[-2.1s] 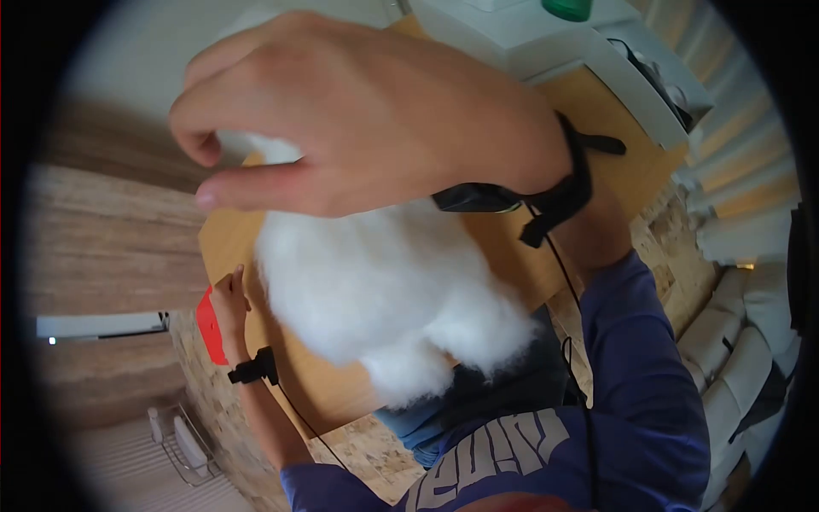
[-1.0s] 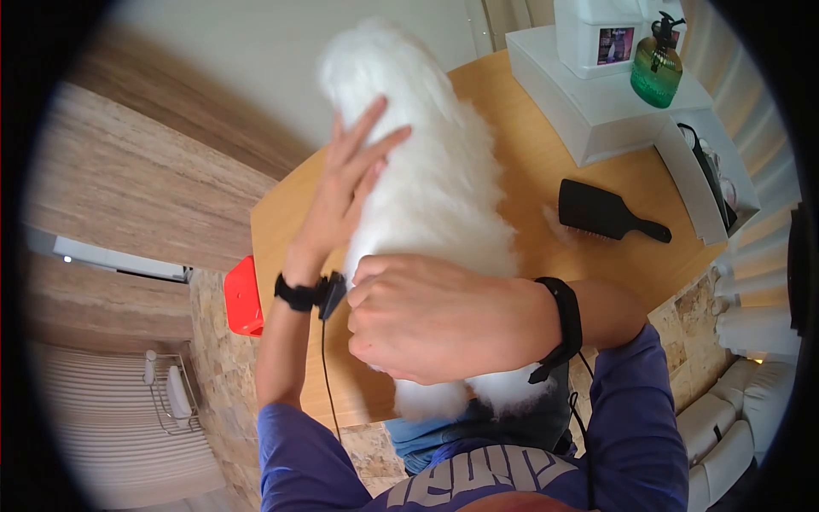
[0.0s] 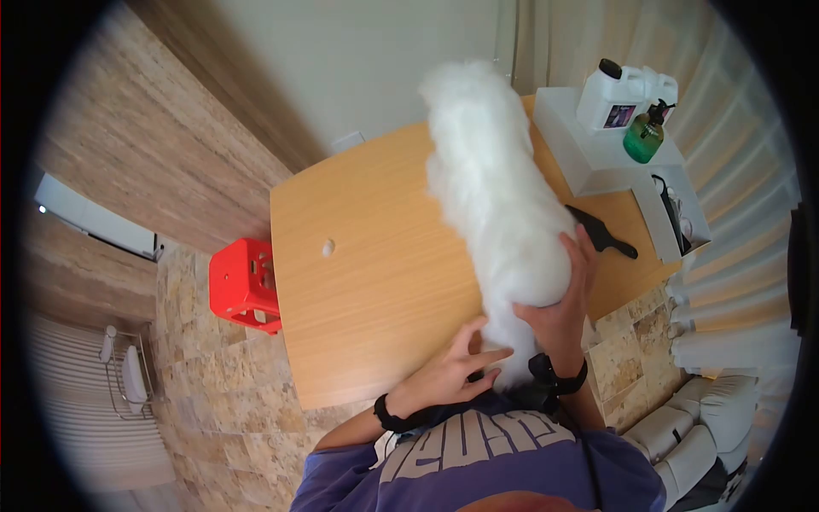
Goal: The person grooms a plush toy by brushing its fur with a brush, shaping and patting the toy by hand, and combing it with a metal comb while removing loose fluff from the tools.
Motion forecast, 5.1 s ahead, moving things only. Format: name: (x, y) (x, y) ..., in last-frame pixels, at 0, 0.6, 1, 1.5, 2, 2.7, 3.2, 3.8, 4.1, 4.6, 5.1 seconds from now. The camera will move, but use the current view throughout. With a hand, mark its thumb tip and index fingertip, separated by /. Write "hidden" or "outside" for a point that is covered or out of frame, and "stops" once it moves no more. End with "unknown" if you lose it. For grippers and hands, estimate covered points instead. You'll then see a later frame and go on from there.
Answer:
white fluffy plush dog: (502, 211) (489, 201) (484, 191) (485, 188) (488, 178) (510, 178) (481, 187) (483, 188) (481, 186) (486, 182) (493, 180)
left hand: (491, 370)/(506, 348) (408, 180)/(408, 167) (429, 170)/(429, 152) (411, 180)/(407, 181) (441, 134)/(433, 120) (513, 288)/(517, 244) (539, 325)/(562, 307) (408, 176)/(410, 169) (385, 184)/(386, 175) (383, 185)/(385, 181) (360, 186)/(365, 185)
right hand: (509, 308)/(552, 240) (510, 265)/(550, 204) (505, 260)/(548, 200) (519, 257)/(557, 197) (525, 245)/(558, 183) (549, 238)/(581, 183) (542, 252)/(562, 183) (546, 247)/(565, 183) (547, 246)/(563, 182) (551, 249)/(569, 187) (559, 255)/(579, 194)

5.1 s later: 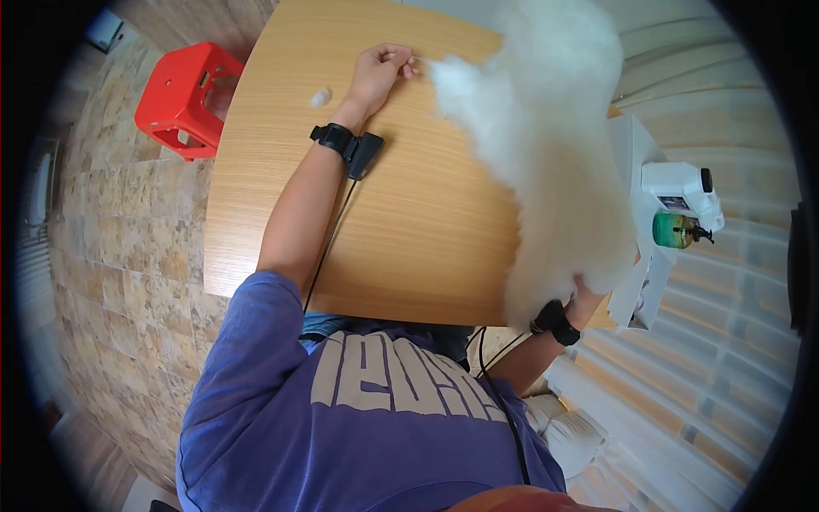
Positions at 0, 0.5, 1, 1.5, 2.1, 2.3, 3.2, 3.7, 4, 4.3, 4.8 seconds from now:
white fluffy plush dog: (561, 160) (560, 162) (558, 157) (553, 160) (542, 152) (546, 150) (546, 164) stops
small white fluff ball: (320, 97) (320, 97) (320, 97) (319, 98) (340, 102) (363, 119) (530, 277) hidden hidden hidden hidden
left hand: (409, 52)/(414, 54) (378, 37)/(386, 42) (393, 26)/(393, 38) (321, 93)/(320, 84) (368, 88)/(360, 93) (423, 122)/(416, 122) (581, 291)/(587, 288) (568, 268)/(573, 261) (587, 206)/(576, 209) (589, 201)/(575, 203) (588, 177)/(570, 180)
right hand: (562, 267)/(615, 237) (562, 267)/(617, 242) (566, 265)/(619, 240) (567, 260)/(625, 235) (564, 256)/(628, 226) (568, 261)/(627, 227) (581, 317)/(604, 312) (633, 336)/(635, 337) (635, 344)/(632, 343) (622, 325)/(620, 325) (630, 358)/(627, 355)

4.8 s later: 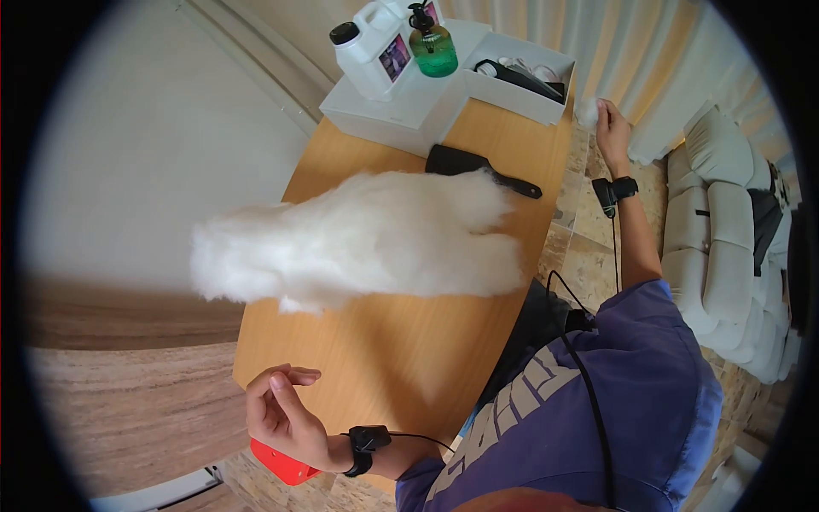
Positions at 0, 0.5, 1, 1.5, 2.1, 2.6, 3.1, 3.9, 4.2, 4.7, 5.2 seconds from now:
white fluffy plush dog: (361, 238) (361, 238) (361, 238) (361, 238) (331, 249) (348, 248) (350, 279) (338, 324) (336, 332) stops
large white fluff clump: (587, 114) (540, 114) (501, 130) (501, 130) (501, 130) (501, 130) (501, 130) (501, 130) (501, 130) (501, 130) (499, 144)
thin wisp of fluff: hidden hidden hidden hidden hidden hidden hidden (402, 251) (402, 251) (467, 181) hidden
left hand: (273, 373)/(286, 368) (271, 390)/(283, 384) (269, 394)/(278, 392) (271, 366)/(257, 354) (374, 211)/(370, 188) (380, 217)/(375, 194) (343, 259)/(341, 250) (310, 295)/(318, 316) (309, 310)/(317, 333) stops
right hand: (601, 102)/(599, 102) (548, 96)/(542, 105) (534, 119)/(533, 93) (518, 135)/(515, 117) (391, 244)/(373, 199) (429, 227)/(418, 179) (479, 225)/(477, 215) (447, 221)/(443, 208) (418, 255)/(407, 239) (482, 171)/(476, 165) (507, 146)/(502, 141)

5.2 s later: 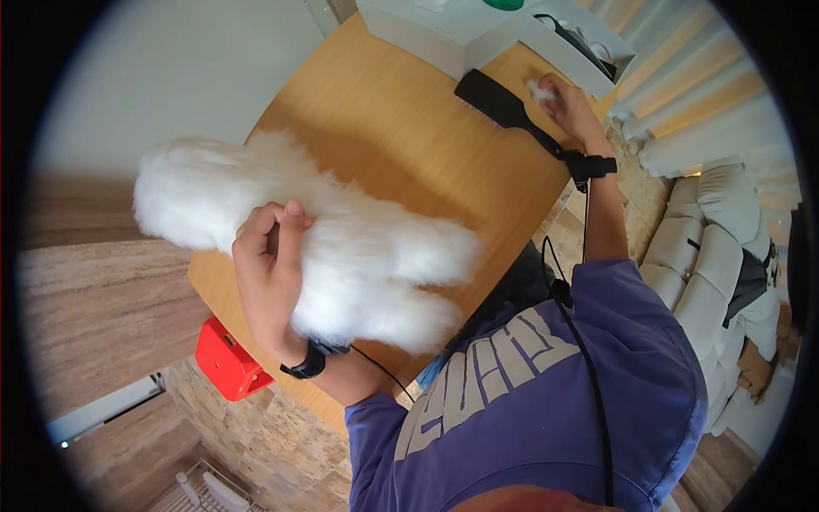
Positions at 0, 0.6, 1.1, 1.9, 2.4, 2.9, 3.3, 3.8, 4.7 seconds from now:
black paddle brush: (499, 105) (499, 105) (499, 105) (499, 105) (499, 105) (516, 139) (437, 169) stops
large white fluff clump: (540, 92) (541, 74) (540, 83) (539, 96) (556, 87) (540, 141) (516, 91) (540, 108) (572, 64)
white organizer drawer: (491, 44) (491, 44) (490, 46) (511, 54) (511, 54) (511, 54) (511, 54) (527, 66) (545, 77)
right hand: (547, 97)/(545, 91) (536, 64)/(541, 61) (493, 34)/(489, 42) (538, 79)/(542, 71) (551, 90)/(548, 85) (523, 159)/(535, 135) (498, 108)/(509, 78) (541, 118)/(543, 93) (560, 66)/(580, 72)

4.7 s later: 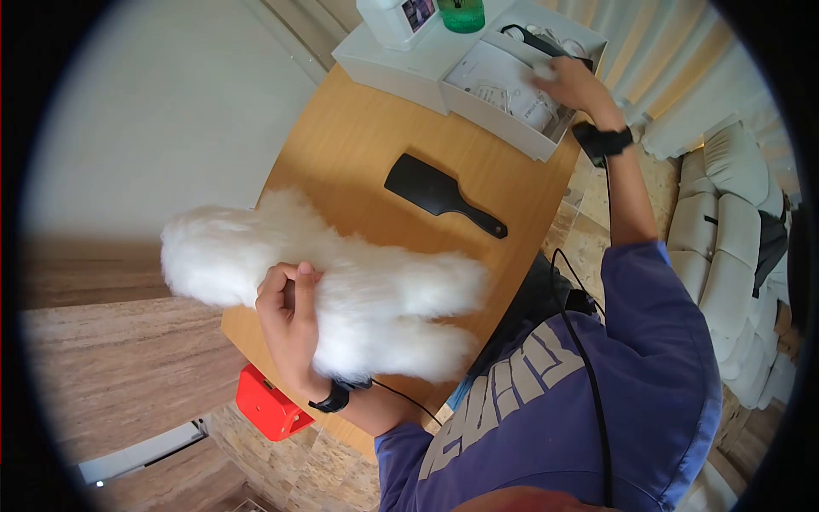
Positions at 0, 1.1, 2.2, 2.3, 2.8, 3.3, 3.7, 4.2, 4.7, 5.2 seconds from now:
large white fluff clump: (544, 72) (485, 221) (481, 173) (513, 110) (538, 82) hidden hidden hidden hidden hidden
white organizer drawer: (509, 100) (509, 100) (509, 100) (509, 100) (509, 100) (509, 100) (509, 100) (509, 100) (509, 100) (492, 88)
white paper booklet: (499, 72) (430, 204) (387, 161) stops
printed paper sheet: (499, 99) (499, 99) (441, 166) stops
right hand: (532, 77)/(553, 77) (501, 220)/(489, 206) (480, 177)/(488, 158) (496, 122)/(514, 114) (523, 104)/(528, 84) (465, 119)/(467, 102) (516, 111)/(490, 82) (509, 40)/(515, 39) (579, 85)/(576, 70) (533, 129)/(528, 96)

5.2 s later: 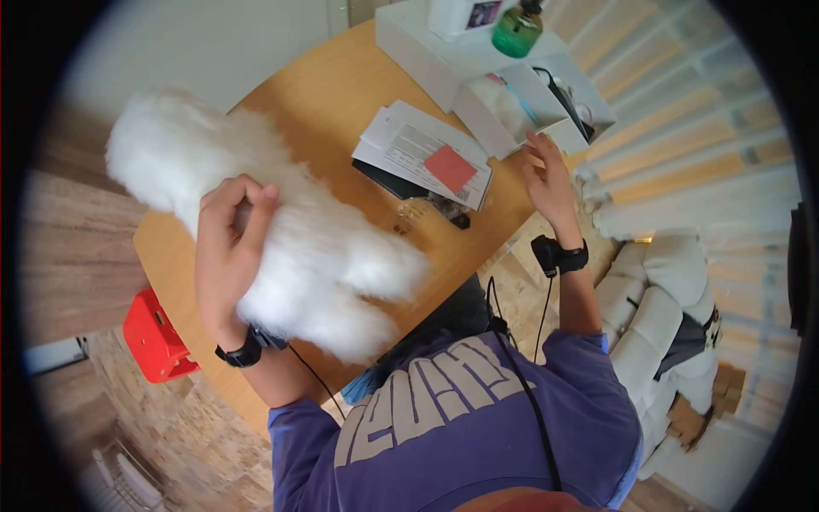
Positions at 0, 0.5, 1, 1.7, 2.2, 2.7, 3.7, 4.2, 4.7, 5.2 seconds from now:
white fluffy plush dog: (269, 218) (230, 248) (220, 283) (224, 233) (222, 213) (228, 208) (238, 205) (240, 213) (243, 222) (241, 222)
white organizer drawer: (509, 110) (457, 100) (456, 96) (456, 90) (456, 90) (456, 90) (456, 90) (456, 90) (456, 90) hidden
left hand: (267, 186)/(259, 206) (262, 197)/(252, 211) (157, 210)/(119, 200) (195, 188)/(138, 182) (206, 185)/(148, 175) (208, 176)/(146, 166) (208, 177)/(151, 169) (208, 179)/(148, 169) (201, 186)/(145, 176) (198, 181)/(144, 176)
right hand: (526, 161)/(535, 132) (463, 114)/(475, 79) (213, 165)/(182, 141) (212, 160)/(220, 151) (216, 169)/(200, 156) (220, 166)/(215, 144) (223, 125)/(214, 110) (246, 177)/(243, 172) (274, 258)/(265, 235) (231, 225)/(223, 214)

